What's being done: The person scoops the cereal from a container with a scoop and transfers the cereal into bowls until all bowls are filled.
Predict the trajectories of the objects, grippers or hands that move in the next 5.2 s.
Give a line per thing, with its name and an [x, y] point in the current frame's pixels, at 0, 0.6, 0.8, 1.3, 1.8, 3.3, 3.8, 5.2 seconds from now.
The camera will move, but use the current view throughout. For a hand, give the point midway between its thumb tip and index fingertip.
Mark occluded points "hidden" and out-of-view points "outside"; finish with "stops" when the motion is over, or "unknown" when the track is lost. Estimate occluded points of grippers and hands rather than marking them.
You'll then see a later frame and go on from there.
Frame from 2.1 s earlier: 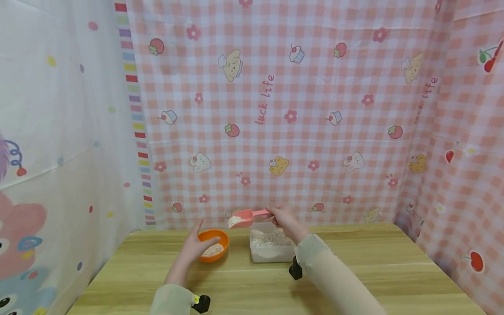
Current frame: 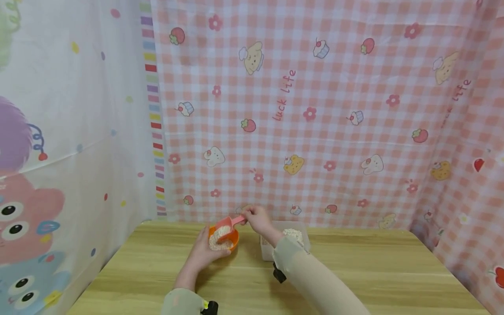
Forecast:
pink plastic scoop: [227, 227] [237, 222] [239, 221] [243, 223] [262, 214] [301, 224] [303, 223] [291, 234]
left hand: [219, 234] [220, 234] [220, 234] [219, 234] [230, 219] [270, 228] stops
right hand: [240, 210] [246, 206] [248, 205] [258, 206] [280, 198] [314, 207] [315, 205] [304, 220]

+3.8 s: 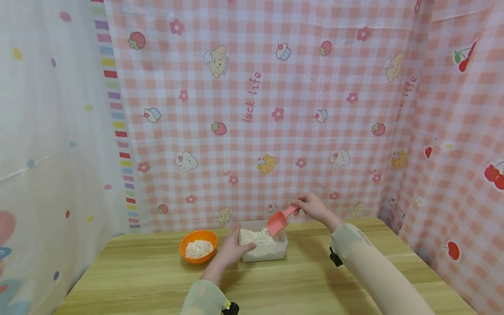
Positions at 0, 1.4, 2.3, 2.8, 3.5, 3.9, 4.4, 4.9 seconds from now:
pink plastic scoop: [280, 220] [269, 232] [265, 232] [268, 228] [268, 218] [264, 215] [253, 216] [238, 219]
right hand: [289, 202] [280, 217] [279, 217] [283, 216] [285, 208] [282, 205] [270, 206] [256, 206]

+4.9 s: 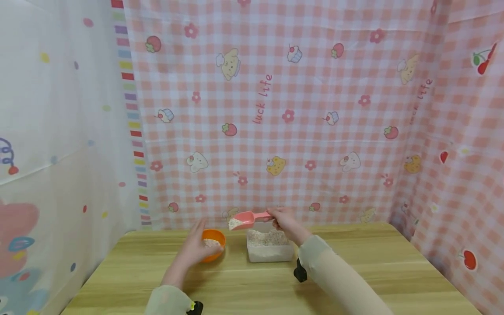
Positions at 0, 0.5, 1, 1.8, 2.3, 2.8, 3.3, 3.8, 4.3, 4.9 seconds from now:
pink plastic scoop: [247, 220] [237, 225] [227, 229] [221, 232] [227, 227] [227, 228] [232, 223] [256, 217] [276, 223] [271, 234]
left hand: [215, 228] [206, 238] stops
right hand: [265, 207] [255, 212] [245, 215] [235, 216] [238, 210] [235, 213] [246, 206] [272, 200] [291, 206] [285, 218]

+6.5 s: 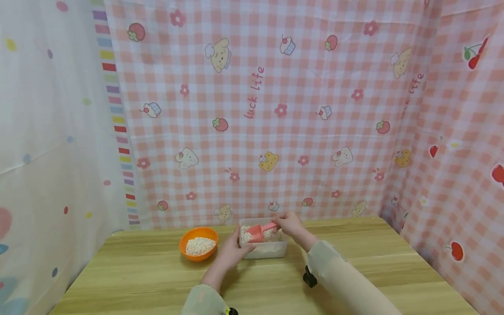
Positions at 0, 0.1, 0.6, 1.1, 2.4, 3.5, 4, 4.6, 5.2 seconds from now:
pink plastic scoop: [258, 232] [258, 231] [260, 228] [267, 218] [259, 210] [227, 220] [218, 225] [208, 232] [204, 234]
left hand: [246, 230] [246, 230] [246, 230] [247, 231] [228, 218] [196, 238] stops
right hand: [270, 218] [270, 217] [276, 213] [284, 210] [276, 202] [245, 209] [236, 211] [225, 217] [217, 218]

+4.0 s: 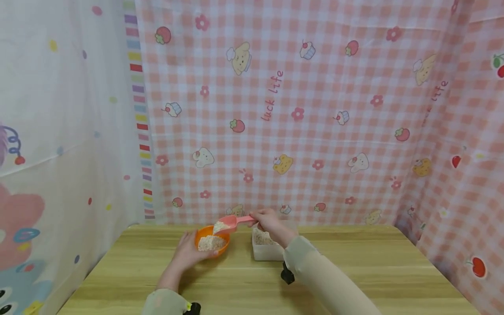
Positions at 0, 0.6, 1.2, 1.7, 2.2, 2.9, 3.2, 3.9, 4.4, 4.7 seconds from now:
pink plastic scoop: [230, 223] [221, 230] [217, 232] [226, 230] [232, 225] [263, 214] [275, 214] [288, 223] [291, 228] [291, 229]
left hand: [208, 236] [208, 237] [209, 238] [208, 238] [208, 237] [232, 218] [250, 219] [259, 226] stops
right hand: [248, 211] [237, 216] [229, 217] [238, 213] [246, 210] [281, 202] [292, 202] [303, 208] stops

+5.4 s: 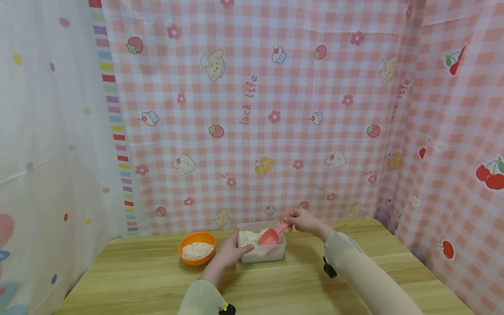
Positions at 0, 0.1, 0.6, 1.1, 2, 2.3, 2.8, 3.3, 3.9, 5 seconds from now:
pink plastic scoop: [272, 235] [271, 235] [262, 238] [259, 238] [260, 235] [262, 233] [263, 231] stops
right hand: [281, 219] [282, 220] [275, 224] [271, 227] [275, 223] [278, 221] stops

